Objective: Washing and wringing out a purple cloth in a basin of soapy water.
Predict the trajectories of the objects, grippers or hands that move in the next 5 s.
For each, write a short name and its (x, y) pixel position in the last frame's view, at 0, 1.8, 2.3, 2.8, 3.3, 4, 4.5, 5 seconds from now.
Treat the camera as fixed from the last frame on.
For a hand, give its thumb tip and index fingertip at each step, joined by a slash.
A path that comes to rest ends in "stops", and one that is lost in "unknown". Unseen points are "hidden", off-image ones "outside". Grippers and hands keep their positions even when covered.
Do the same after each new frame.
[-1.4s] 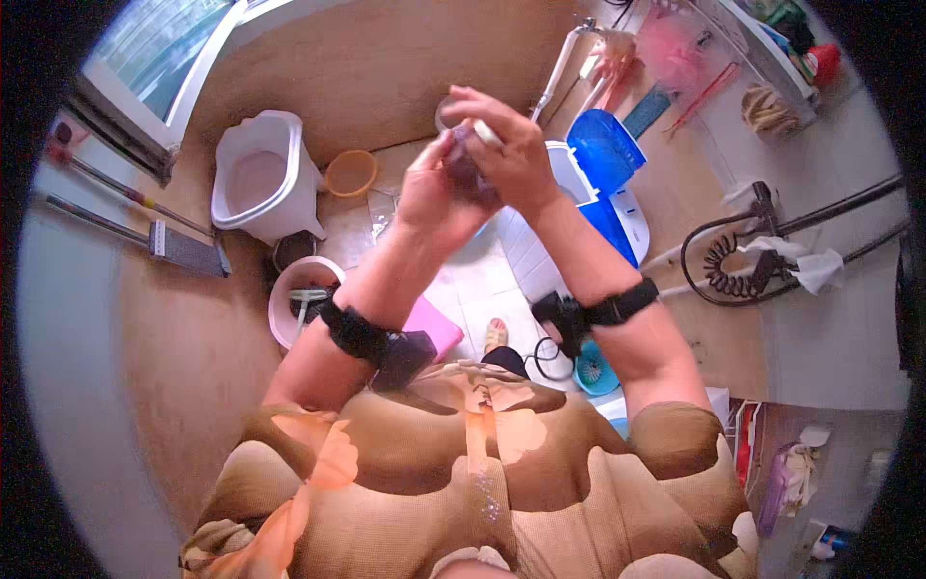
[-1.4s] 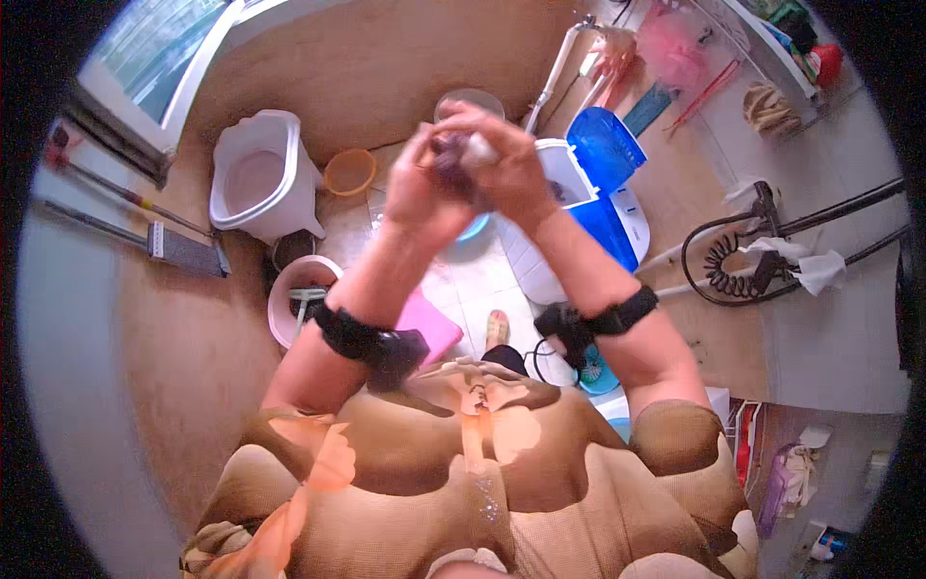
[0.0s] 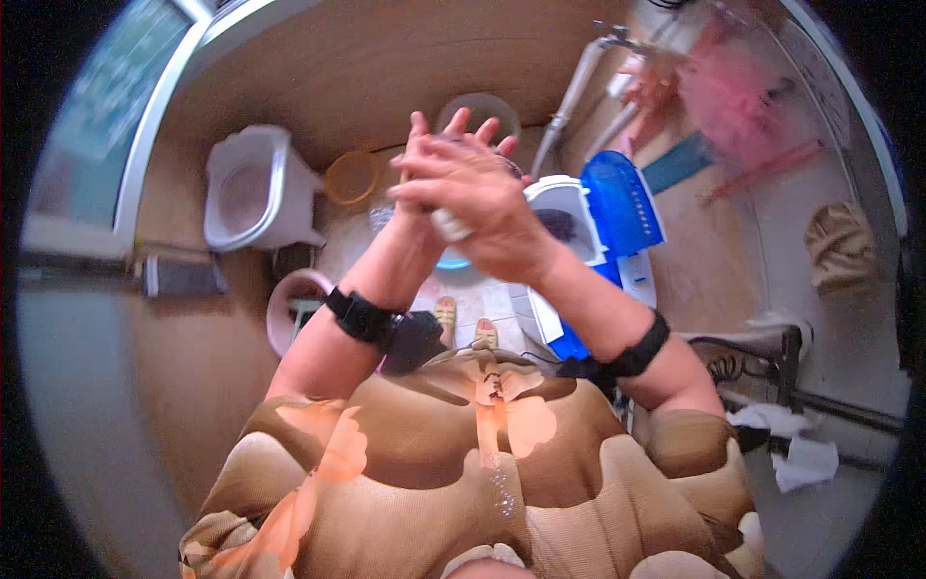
purple cloth: (466, 156) (585, 239) (553, 193) (356, 129) (342, 147) (363, 141) (334, 136) (342, 160)
left hand: (413, 126)/(481, 115) (592, 261)/(604, 249) (558, 170)/(586, 178) (355, 111)/(375, 110) (344, 132)/(363, 130) (362, 121)/(361, 129) (330, 120)/(331, 127) (334, 152)/(346, 146)
right hand: (447, 184)/(422, 159) (681, 555)/(682, 558) (648, 485)/(643, 485) (506, 436)/(504, 447) (497, 432)/(497, 444) (402, 256)/(405, 265) (438, 254)/(445, 262) (527, 340)/(542, 350)

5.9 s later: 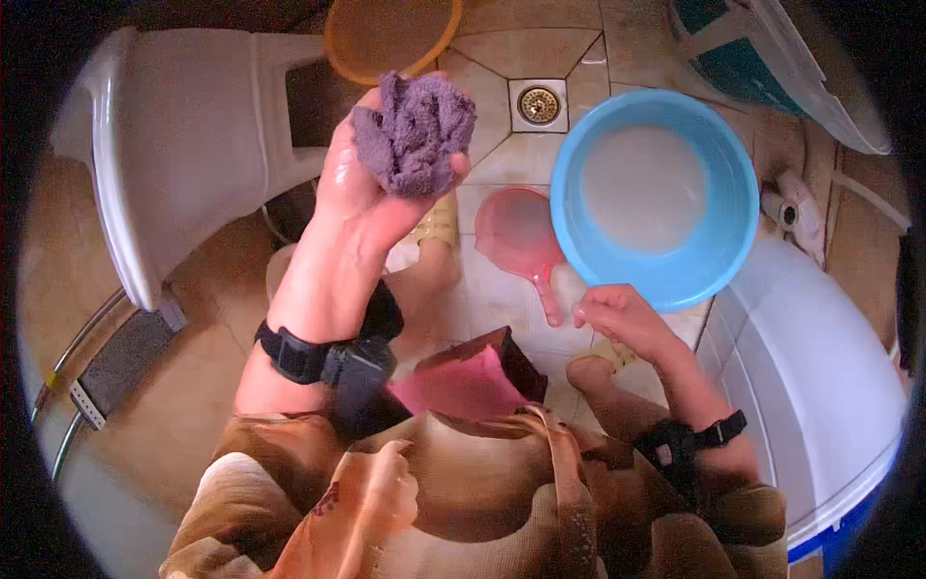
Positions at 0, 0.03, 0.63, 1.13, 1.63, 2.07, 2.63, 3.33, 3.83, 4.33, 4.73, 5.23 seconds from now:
purple cloth: (414, 135) (416, 133) (585, 171) (696, 280) (751, 408) (831, 417) (845, 289) (785, 318) (806, 306) (789, 266) (765, 295) (762, 344)
left hand: (376, 84)/(431, 69) (381, 83)/(436, 67) (560, 89)/(623, 112) (728, 186)/(756, 199) (816, 354)/(828, 404) (849, 375)/(867, 369) (864, 180)/(889, 245) (803, 226)/(833, 252) (827, 276)/(849, 289) (803, 182)/(839, 214) (791, 265)/(798, 280) (813, 324)/(827, 349)
right hand: (572, 323)/(585, 338) (576, 311)/(586, 327) (675, 235)/(655, 229) (657, 369)/(747, 261) (715, 492)/(806, 447) (809, 469)/(882, 387) (813, 406)/(881, 303) (782, 365)/(842, 274) (845, 329)/(872, 257) (798, 332)/(837, 229) (781, 279)/(833, 211) (777, 407)/(836, 313)

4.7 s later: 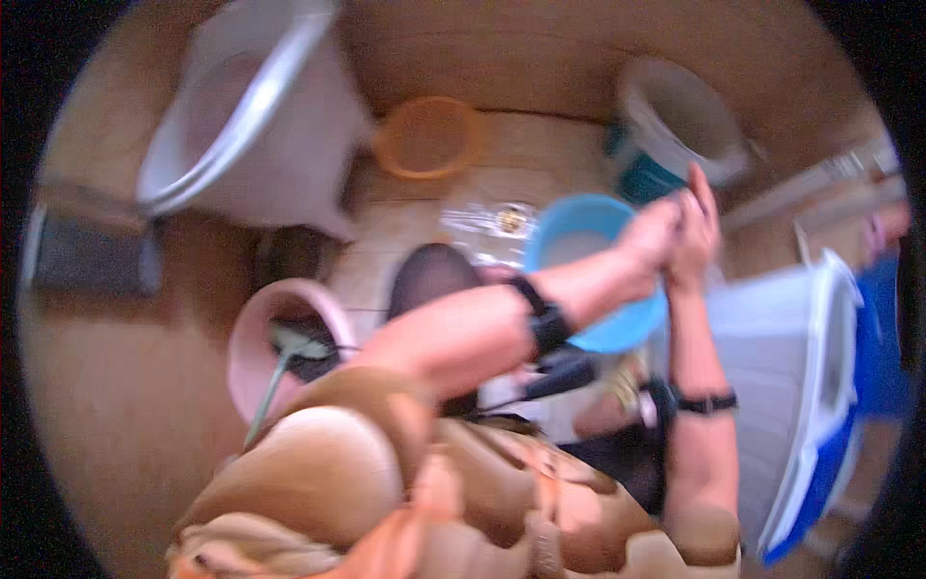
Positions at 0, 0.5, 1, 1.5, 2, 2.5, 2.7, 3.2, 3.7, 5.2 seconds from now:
purple cloth: (677, 229) (672, 196) (679, 243) (649, 223) (688, 214) (690, 213) (704, 256) (691, 211) (689, 235) (705, 229)
left hand: (679, 200)/(688, 211) (684, 175)/(700, 186) (692, 184)/(708, 206) (669, 151)/(682, 174) (671, 195)/(685, 201) (689, 188)/(708, 198) (710, 220)/(722, 226) (692, 191)/(713, 200) (677, 183)/(701, 207) (708, 190)/(718, 197)
right hand: (677, 206)/(689, 172) (687, 192)/(686, 163) (698, 200)/(706, 171) (669, 193)/(680, 152) (671, 201)/(682, 160) (699, 219)/(704, 186) (716, 217)/(721, 189) (753, 214)/(726, 196) (727, 197)/(721, 203) (781, 221)/(754, 214)

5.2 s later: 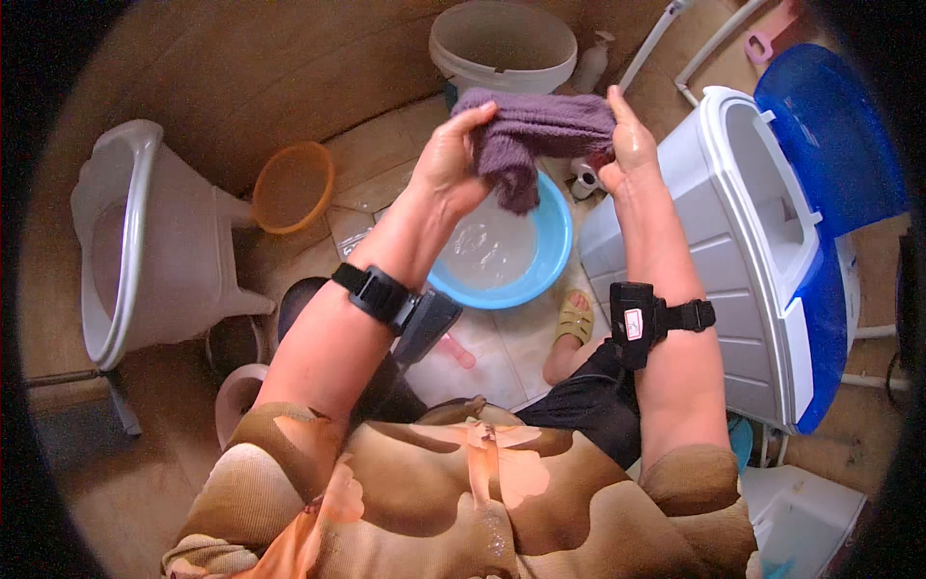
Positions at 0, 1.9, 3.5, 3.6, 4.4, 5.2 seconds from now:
purple cloth: (528, 138) (526, 156) (504, 165) (486, 162) (577, 169) hidden
left hand: (494, 101)/(517, 100) (508, 112)/(536, 118) (470, 111)/(502, 117) (465, 112)/(493, 118) (556, 127)/(585, 143) (516, 86)/(538, 93)
right hand: (613, 82)/(585, 94) (533, 101)/(537, 110) (503, 129)/(505, 131) (478, 139)/(487, 137) (559, 123)/(567, 127) (538, 105)/(540, 110)

